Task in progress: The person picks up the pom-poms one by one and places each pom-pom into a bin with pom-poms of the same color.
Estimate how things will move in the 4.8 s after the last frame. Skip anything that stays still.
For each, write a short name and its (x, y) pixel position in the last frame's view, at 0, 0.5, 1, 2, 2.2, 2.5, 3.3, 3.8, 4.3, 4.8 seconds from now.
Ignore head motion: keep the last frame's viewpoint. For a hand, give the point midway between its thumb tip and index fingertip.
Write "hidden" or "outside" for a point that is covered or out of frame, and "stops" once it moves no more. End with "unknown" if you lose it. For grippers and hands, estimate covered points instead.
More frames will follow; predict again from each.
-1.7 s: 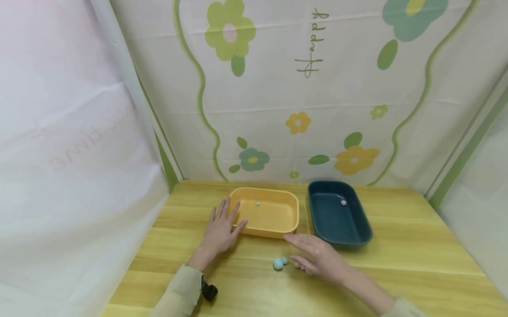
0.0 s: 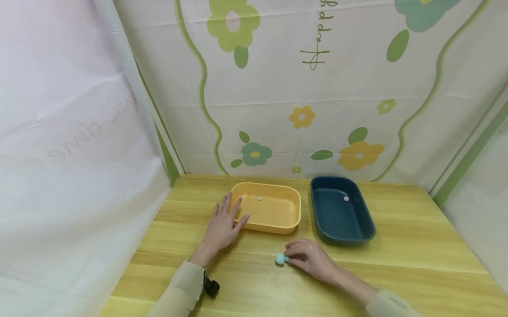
small light blue pom-pom: (287, 258) (290, 252) (292, 246) (290, 231) (289, 227) (288, 220) (285, 204) (281, 202) (278, 219) (278, 219)
right hand: (285, 261) (290, 256) (293, 250) (290, 235) (290, 231) (287, 224) (283, 207) (280, 205) (279, 206) (281, 219)

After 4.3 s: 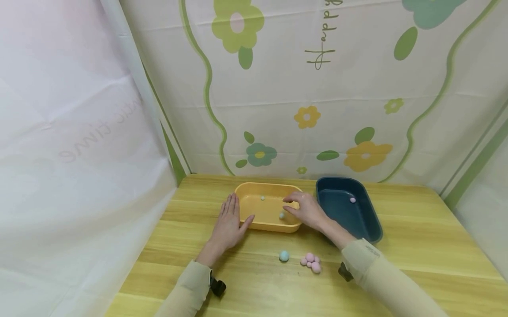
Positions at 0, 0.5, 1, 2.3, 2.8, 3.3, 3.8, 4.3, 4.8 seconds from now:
large light blue pom-pom: (284, 256) (284, 256) (284, 256) (284, 256) (283, 256) (286, 256) (290, 250) (293, 246) (293, 239)
right hand: (284, 207) (285, 219) (282, 234) (276, 260) (279, 261) (283, 260) (289, 252) (293, 249) (292, 244)

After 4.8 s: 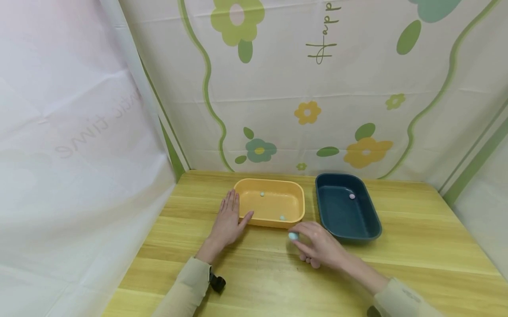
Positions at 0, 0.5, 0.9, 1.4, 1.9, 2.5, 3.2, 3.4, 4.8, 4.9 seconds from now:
large light blue pom-pom: (293, 236) (290, 224) (288, 214) (290, 204) (288, 196) (285, 190) (246, 200) stops
right hand: (291, 241) (288, 229) (286, 219) (287, 208) (286, 200) (282, 193) (292, 205) (302, 208) (356, 211) (358, 211)

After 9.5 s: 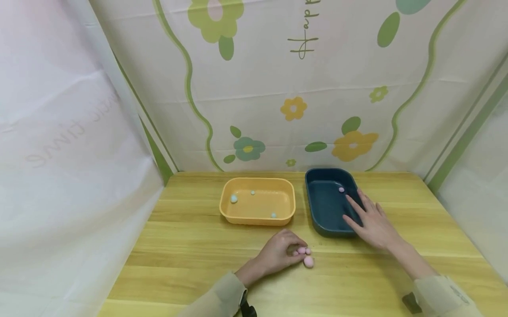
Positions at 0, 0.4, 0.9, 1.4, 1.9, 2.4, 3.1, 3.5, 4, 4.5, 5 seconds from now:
medium pink pom-pom: (302, 250) (301, 249) (304, 244) (305, 236) (310, 229) (303, 241) (298, 238) (301, 231) (311, 221) (319, 210) (322, 206)
left hand: (307, 255) (306, 253) (308, 248) (310, 239) (314, 232) (307, 245) (302, 242) (306, 233) (316, 224) (324, 213) (328, 208)

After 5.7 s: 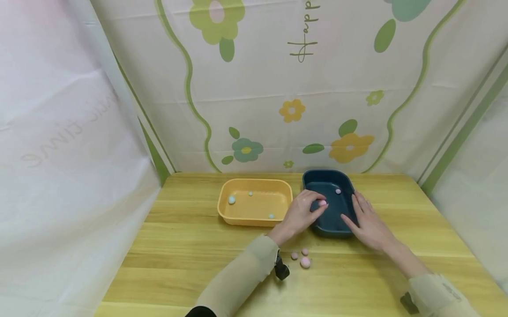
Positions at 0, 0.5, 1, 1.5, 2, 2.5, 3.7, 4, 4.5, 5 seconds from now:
medium pink pom-pom: (322, 203) (315, 217) stops
tiny pink pom-pom: hidden hidden hidden hidden hidden hidden (281, 237) (281, 236) (282, 238) (299, 238)
left hand: (328, 205) (331, 209) (320, 219) (304, 230) (294, 242) (286, 238) (284, 241) (283, 239) (285, 241) (301, 241)

